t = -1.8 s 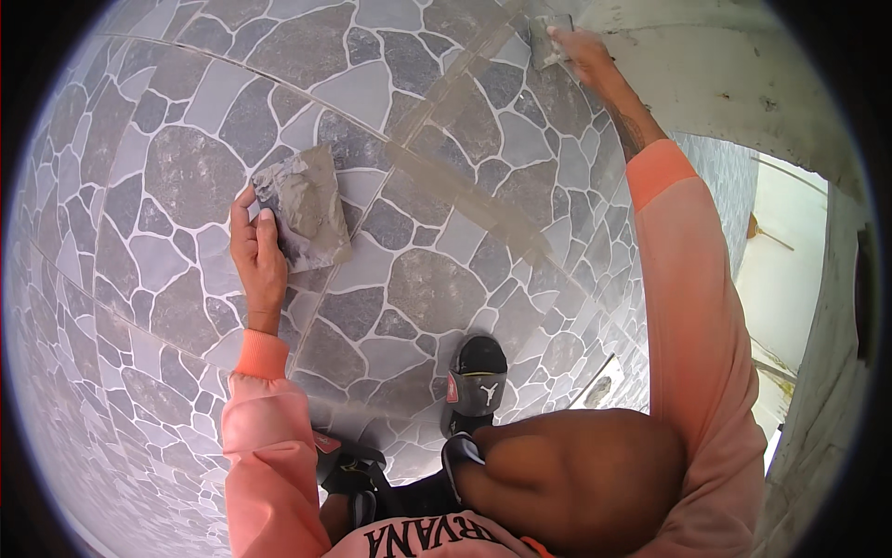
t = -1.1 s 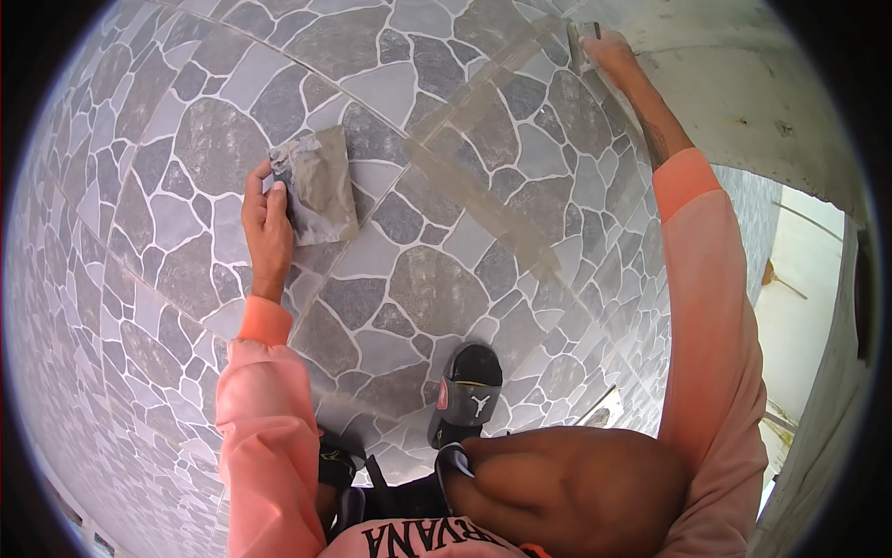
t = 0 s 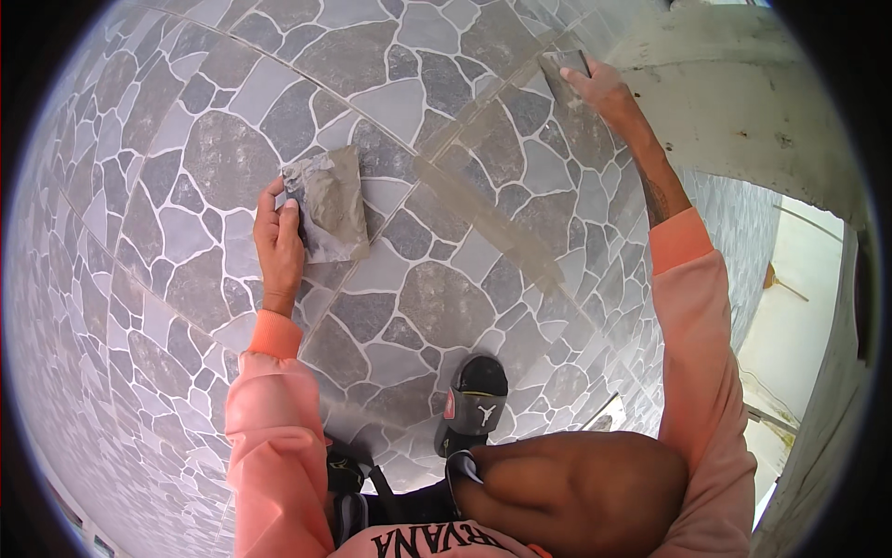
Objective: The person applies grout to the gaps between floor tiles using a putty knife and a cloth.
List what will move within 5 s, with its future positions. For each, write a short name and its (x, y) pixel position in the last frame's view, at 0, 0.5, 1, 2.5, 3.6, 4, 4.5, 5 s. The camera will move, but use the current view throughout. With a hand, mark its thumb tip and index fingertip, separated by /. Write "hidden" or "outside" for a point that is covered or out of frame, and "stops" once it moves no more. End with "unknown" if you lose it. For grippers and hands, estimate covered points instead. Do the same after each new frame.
wide metal putty knife with black grip: (328, 205) (321, 217) (323, 215) (353, 216) (365, 216) (383, 231) (395, 230) (398, 214)
small pink grout spreader: (564, 74) (539, 52) (562, 54) (483, 233) (499, 286) (491, 252) (483, 267) (516, 240)
left hand: (289, 202)/(289, 181) (285, 215)/(283, 193) (285, 213)/(281, 188) (312, 207)/(316, 180) (318, 201)/(328, 171) (346, 207)/(365, 181) (357, 209)/(372, 182) (351, 204)/(357, 172)
right hand: (564, 69)/(567, 57) (547, 57)/(543, 46) (563, 47)/(557, 36) (510, 223)/(487, 211) (553, 251)/(481, 253) (503, 269)/(498, 251) (500, 282)/(503, 262) (514, 273)/(515, 243)

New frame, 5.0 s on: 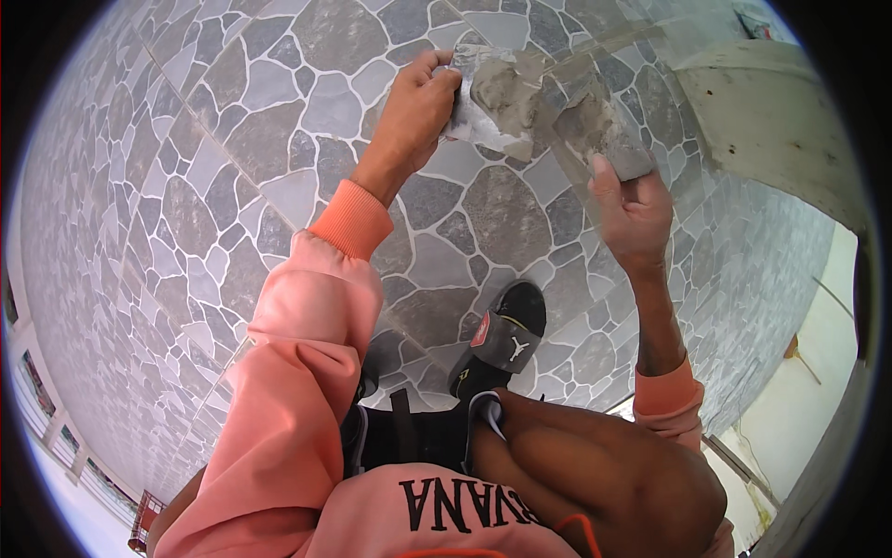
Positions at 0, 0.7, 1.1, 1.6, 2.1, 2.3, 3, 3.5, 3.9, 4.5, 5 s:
wide metal putty knife with black grip: (496, 100) (507, 81) (546, 67) (601, 106) (578, 118) (595, 115) (594, 116) (579, 113) (530, 98) (526, 107) (539, 111)
small pink grout spreader: (602, 137) (617, 162) (582, 164) (589, 154) (595, 148) (601, 152) (609, 158) (614, 156) (657, 124) (596, 133) (606, 138)
left hand: (459, 73)/(467, 59) (461, 58)/(471, 40) (509, 67)/(503, 18) (544, 133)/(584, 89) (525, 144)/(575, 107) (524, 148)/(580, 111) (522, 136)/(587, 114) (498, 119)/(568, 108) (473, 124)/(513, 91) (500, 88)/(514, 90) (516, 98)/(530, 75)
right hand: (597, 166)/(600, 142) (615, 186)/(614, 167) (615, 171)/(600, 162) (620, 154)/(603, 139) (626, 151)/(603, 137) (628, 152)/(607, 138) (638, 155)/(613, 129) (650, 158)/(618, 125) (693, 151)/(665, 112) (598, 158)/(604, 106) (626, 176)/(615, 124)

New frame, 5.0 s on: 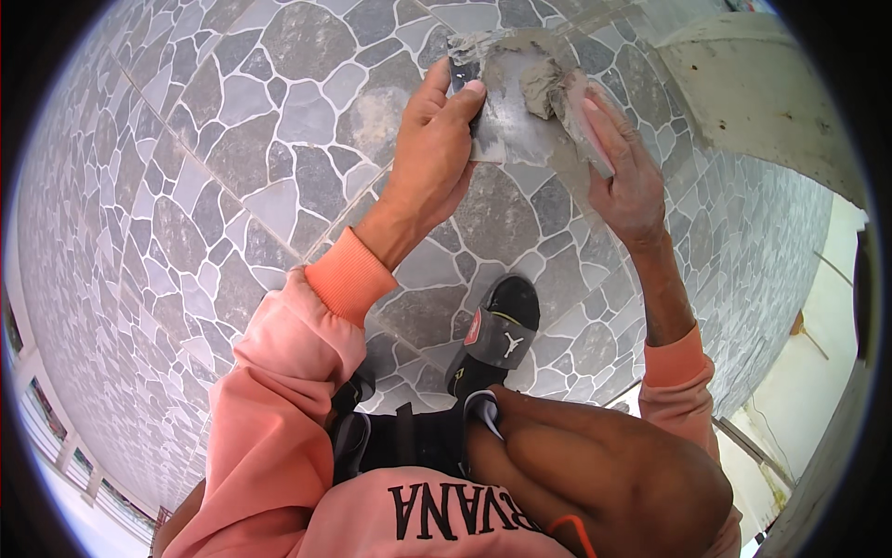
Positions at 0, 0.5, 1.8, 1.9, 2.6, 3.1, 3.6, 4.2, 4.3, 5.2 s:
wide metal putty knife with black grip: (507, 98) (509, 91) (428, 100) (426, 102) (331, 87) (262, 72) (238, 81) (240, 98) stops
small pink grout spreader: (583, 120) (597, 119) (504, 107) (496, 109) (494, 27) outside outside outside outside outside
left hand: (481, 86)/(495, 62) (475, 77)/(486, 52) (398, 80)/(407, 58) (401, 82)/(415, 60) (297, 76)/(307, 61) (232, 58)/(250, 59) (219, 59)/(231, 68) (233, 69)/(235, 84) (234, 74)/(235, 87) (228, 79)/(230, 88)
right hand: (609, 158)/(590, 104) (630, 149)/(605, 108) (533, 159)/(512, 80) (525, 158)/(504, 84) (498, 4)/(508, 37) outside outside outside outside outside

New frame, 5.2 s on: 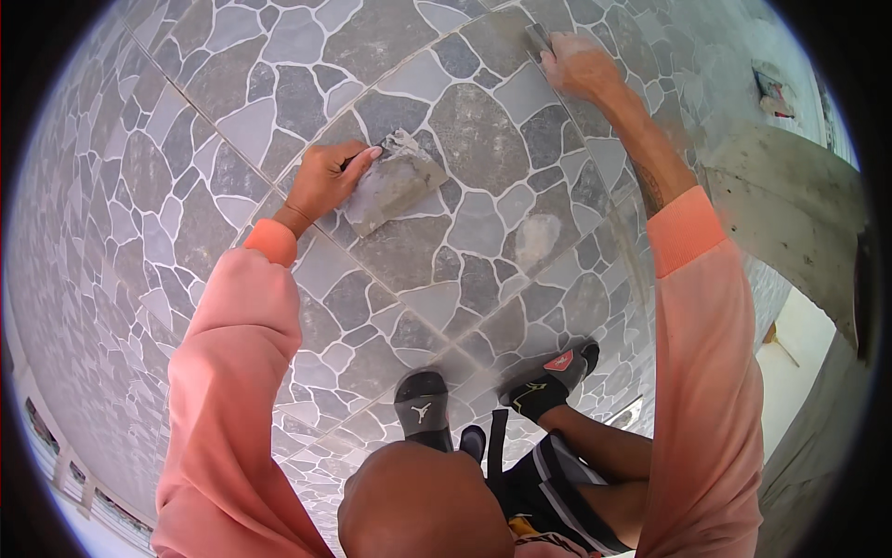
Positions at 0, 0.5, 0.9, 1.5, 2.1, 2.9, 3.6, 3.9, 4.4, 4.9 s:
wide metal putty knife with black grip: (393, 181) (393, 177) (391, 167) (474, 166) (463, 133) (448, 144) (449, 142) (444, 145) (438, 144) (518, 192)
small pink grout spreader: (539, 45) (543, 72) (579, 99) (591, 118) (546, 180) (582, 104) (588, 159) (595, 178) (619, 197) (616, 216)
left hand: (377, 151)/(372, 159) (378, 142)/(372, 149) (373, 133)/(368, 147) (447, 137)/(452, 148) (445, 105)/(454, 116) (429, 113)/(425, 116) (429, 110)/(427, 113) (426, 110)/(425, 113) (420, 110)/(418, 114) (512, 153)/(509, 161)
right hand: (539, 55)/(545, 46) (556, 83)/(555, 69) (577, 118)/(578, 102) (595, 138)/(590, 118) (581, 190)/(565, 172) (578, 119)/(582, 112) (592, 181)/(594, 167) (598, 203)/(602, 186) (611, 220)/(616, 208) (636, 238)/(627, 214)

